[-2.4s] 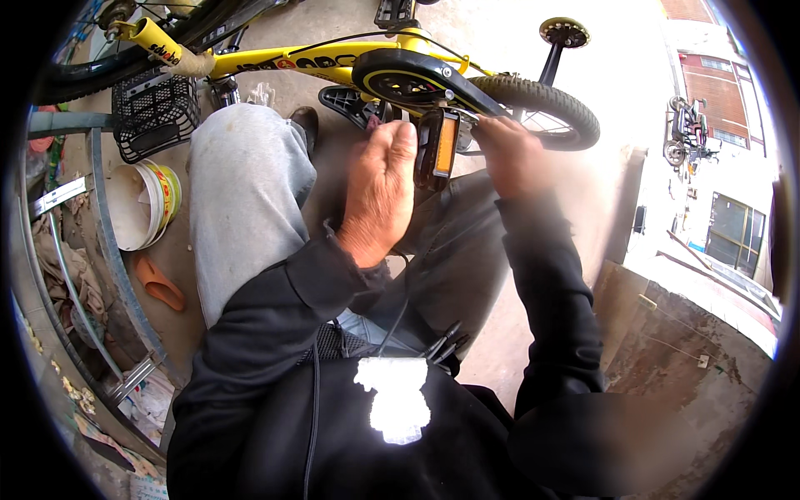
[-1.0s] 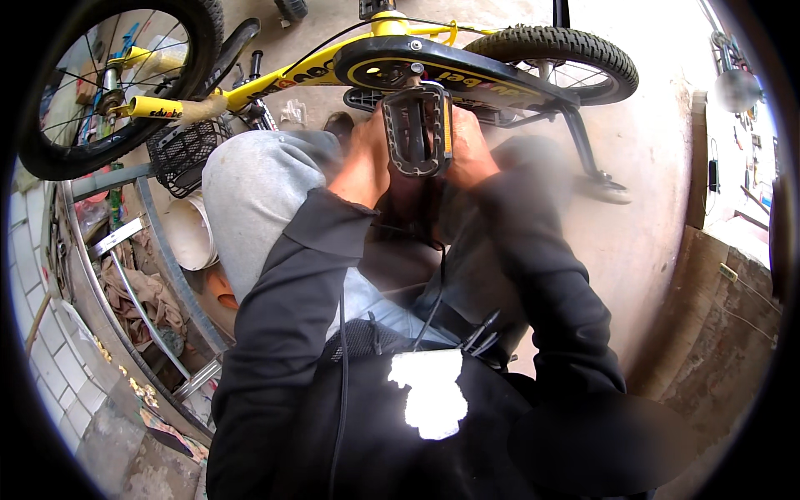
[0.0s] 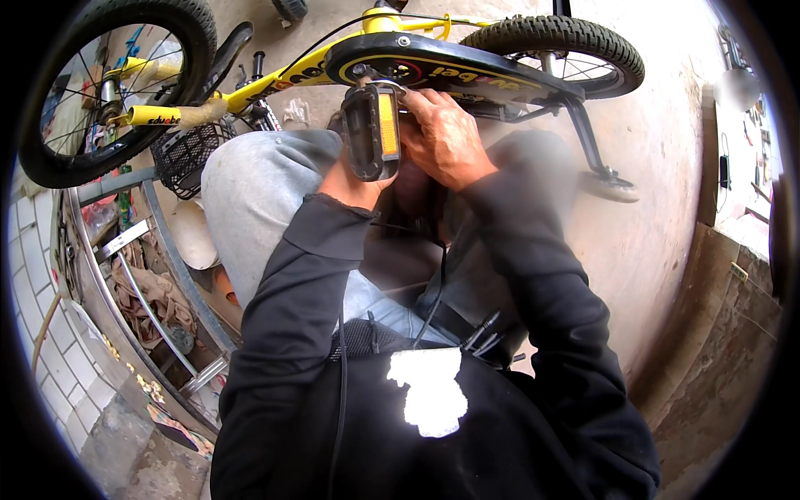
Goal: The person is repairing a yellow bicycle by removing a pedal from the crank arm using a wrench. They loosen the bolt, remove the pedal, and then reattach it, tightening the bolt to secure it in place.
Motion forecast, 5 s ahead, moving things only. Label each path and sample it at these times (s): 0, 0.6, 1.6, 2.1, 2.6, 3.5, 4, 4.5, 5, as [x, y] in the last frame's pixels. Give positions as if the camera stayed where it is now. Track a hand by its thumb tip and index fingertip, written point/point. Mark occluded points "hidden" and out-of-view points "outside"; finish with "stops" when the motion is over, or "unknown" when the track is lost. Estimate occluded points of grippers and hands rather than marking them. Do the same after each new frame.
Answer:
black pedal with orange reflectors: [371, 131] [367, 126] [375, 131] [384, 129] [394, 128] [388, 129] [438, 122] stops
flat metal wrench: hidden hidden [414, 108] [325, 104] [325, 102] [323, 102] [323, 101] [338, 92] [339, 74]
left hand: [378, 93]/[399, 84] [369, 82]/[412, 97] [320, 86]/[364, 89] [301, 89]/[325, 90] [296, 91]/[303, 95] [294, 92]/[307, 93] [294, 91]/[308, 91] [304, 84]/[309, 82] [278, 74]/[280, 80]
right hand: [407, 121]/[402, 100] [365, 153]/[407, 99] [392, 128]/[405, 95] [384, 109]/[393, 90] [384, 111]/[395, 89] [390, 104]/[392, 90] [435, 66]/[461, 32] [435, 61]/[453, 36] [513, 80]/[499, 75]

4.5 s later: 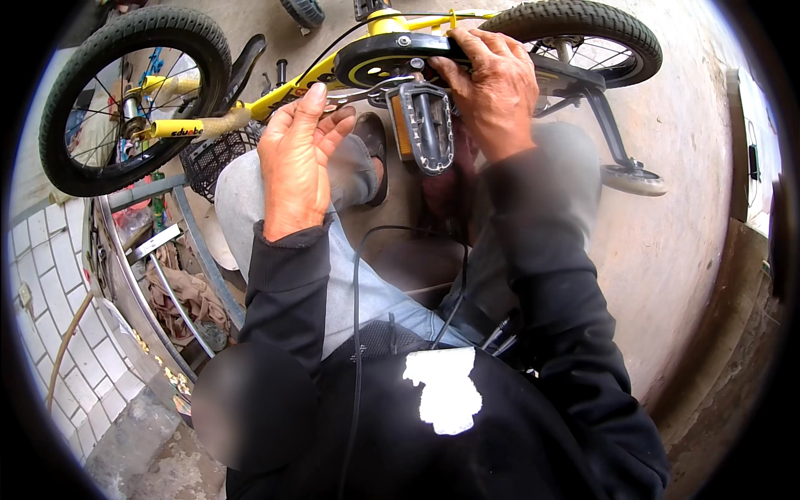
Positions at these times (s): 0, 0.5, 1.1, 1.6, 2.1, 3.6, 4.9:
black pedal with orange reflectors: [421, 127] [421, 127] [421, 127] [421, 127] [471, 123] [467, 127] [461, 127]
flat metal wrench: [349, 96] [345, 79] [472, 163] [527, 102] [531, 94] [491, 74] [495, 78]
left hand: [313, 91]/[321, 89] [285, 84]/[290, 89] [473, 170]/[450, 151] [435, 117]/[426, 114] [414, 85]/[466, 90] [408, 89]/[459, 89] [384, 91]/[440, 86]
right hand: [444, 58]/[459, 31] [521, 70]/[508, 66] [489, 176]/[483, 142] [559, 101]/[537, 108] [573, 70]/[537, 97] [519, 82]/[509, 66] [508, 93]/[501, 76]

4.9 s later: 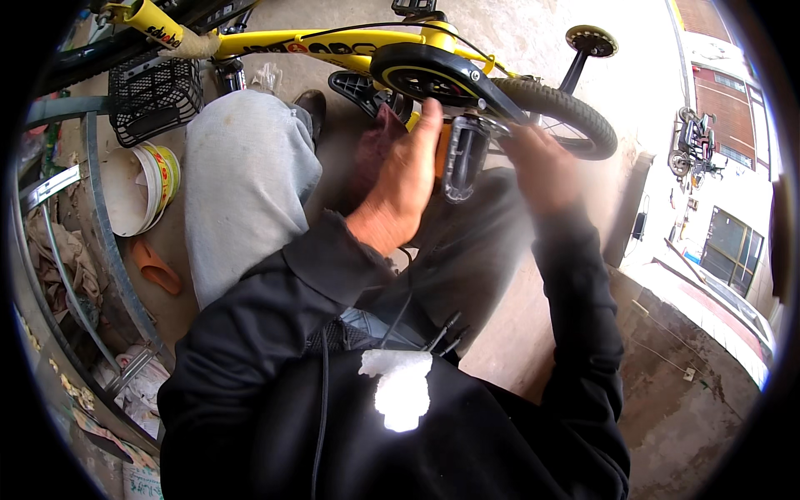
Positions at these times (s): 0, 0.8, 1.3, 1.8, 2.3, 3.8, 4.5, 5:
black pedal with orange reflectors: [461, 157] [454, 156] [452, 158] [451, 152] [439, 140] [445, 144] [429, 142] [408, 138]
flat metal wrench: [501, 129] [496, 129] [486, 123] [478, 119] [459, 111] [520, 130] [484, 109] [461, 101]
left hand: [427, 101]/[466, 118] [445, 83]/[460, 95] [445, 85]/[460, 95] [443, 82]/[456, 91] [429, 84]/[448, 91] [451, 146]/[449, 133] [422, 133]/[431, 127] [401, 122]/[411, 120]
right hand: [506, 144]/[508, 129] [500, 144]/[502, 128] [477, 135]/[477, 117] [466, 129]/[468, 118] [448, 133]/[448, 134] [526, 141]/[527, 126] [498, 126]/[497, 108] [481, 122]/[480, 100]

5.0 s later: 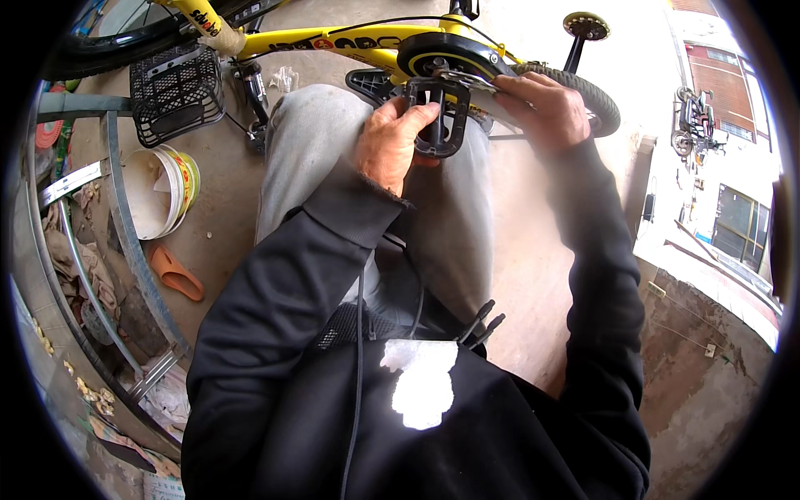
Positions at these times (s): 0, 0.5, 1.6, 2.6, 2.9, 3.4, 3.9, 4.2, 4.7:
flat metal wrench: [481, 84] [472, 79] [484, 90] [452, 77] [463, 79] [491, 83] [527, 91] [516, 76] [488, 57]
left hand: [431, 103]/[438, 103] [431, 99]/[437, 103] [445, 99]/[449, 108] [438, 97]/[445, 106] [439, 95]/[445, 102] [441, 99]/[446, 101] [450, 101]/[451, 99] stops
right hand: [501, 100]/[498, 82] [497, 89]/[491, 71] [480, 102]/[483, 90] [423, 119]/[422, 101] [440, 110]/[441, 106] [436, 120]/[433, 116] [547, 115]/[545, 101] [541, 85]/[542, 83] [513, 49]/[513, 42]

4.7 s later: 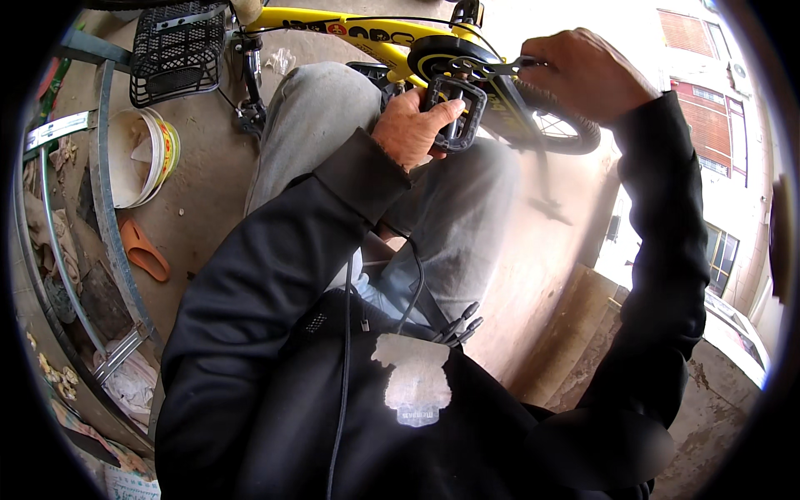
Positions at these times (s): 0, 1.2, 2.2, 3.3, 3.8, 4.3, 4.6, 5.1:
flat metal wrench: [502, 66] [503, 85] hidden [511, 69] [504, 70] [483, 62] [466, 66] [500, 91]
right hand: [527, 64]/[526, 58] [526, 102]/[522, 101] [437, 82]/[420, 92] [549, 78]/[549, 77] [541, 64]/[547, 66] [518, 56]/[525, 54] [500, 59]/[506, 55] [528, 106]/[533, 106]

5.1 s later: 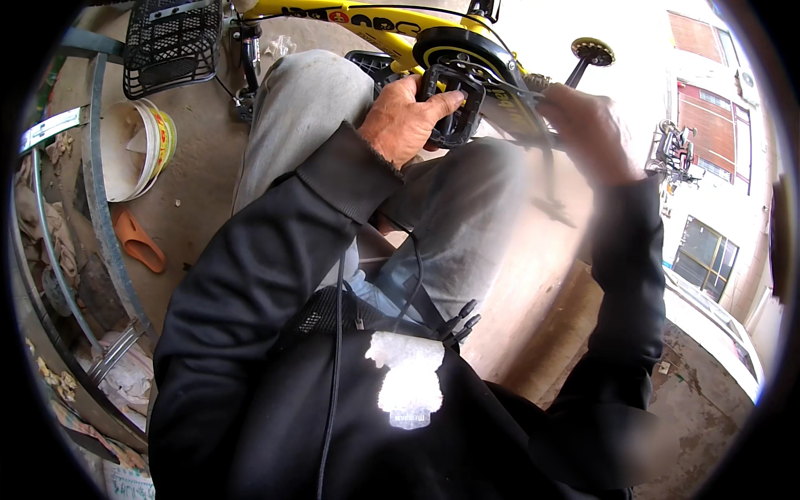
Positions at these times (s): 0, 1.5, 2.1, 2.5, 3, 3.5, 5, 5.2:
black pedal with orange reflectors: [451, 107] [469, 110] [442, 112] [463, 113] [475, 116] [502, 115] stops
flat metal wrench: [512, 89] hidden hidden hidden [421, 60] [399, 62] [526, 144] [547, 232]
left hand: [461, 95]/[457, 96] [411, 60]/[444, 96] [399, 70]/[426, 83] [414, 86]/[438, 76] [405, 56]/[445, 75] [399, 41]/[412, 55] [518, 149]/[551, 111] [523, 204]/[561, 190]
right hand: [542, 107]/[547, 107] [408, 107]/[411, 100] [408, 99]/[407, 87] [417, 102]/[416, 89] [528, 94]/[538, 93] [510, 89]/[529, 88] [569, 175]/[538, 148] [558, 244]/[535, 193]

